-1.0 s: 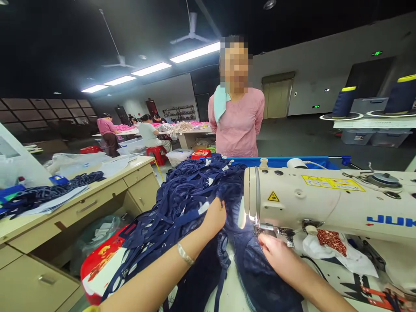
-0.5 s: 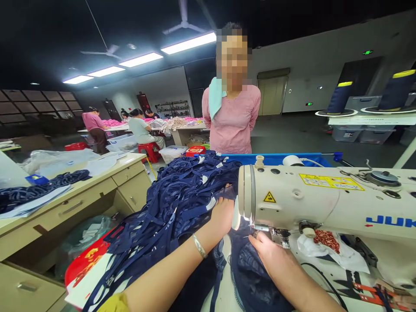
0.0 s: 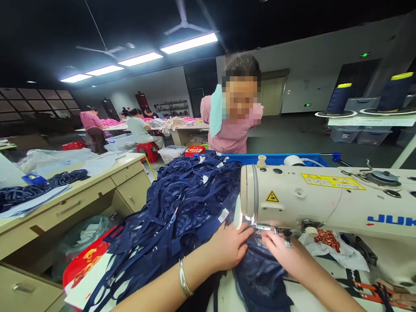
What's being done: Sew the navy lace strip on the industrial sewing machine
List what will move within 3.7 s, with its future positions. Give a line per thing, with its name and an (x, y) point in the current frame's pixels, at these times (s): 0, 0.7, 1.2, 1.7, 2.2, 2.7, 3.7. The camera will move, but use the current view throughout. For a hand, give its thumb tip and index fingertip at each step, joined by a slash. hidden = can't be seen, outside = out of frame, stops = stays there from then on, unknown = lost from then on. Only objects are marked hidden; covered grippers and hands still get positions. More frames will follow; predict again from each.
left hand: (248, 247)/(255, 231) (247, 239)/(252, 233) stops
right hand: (267, 236)/(261, 239) (264, 234)/(259, 229) unknown

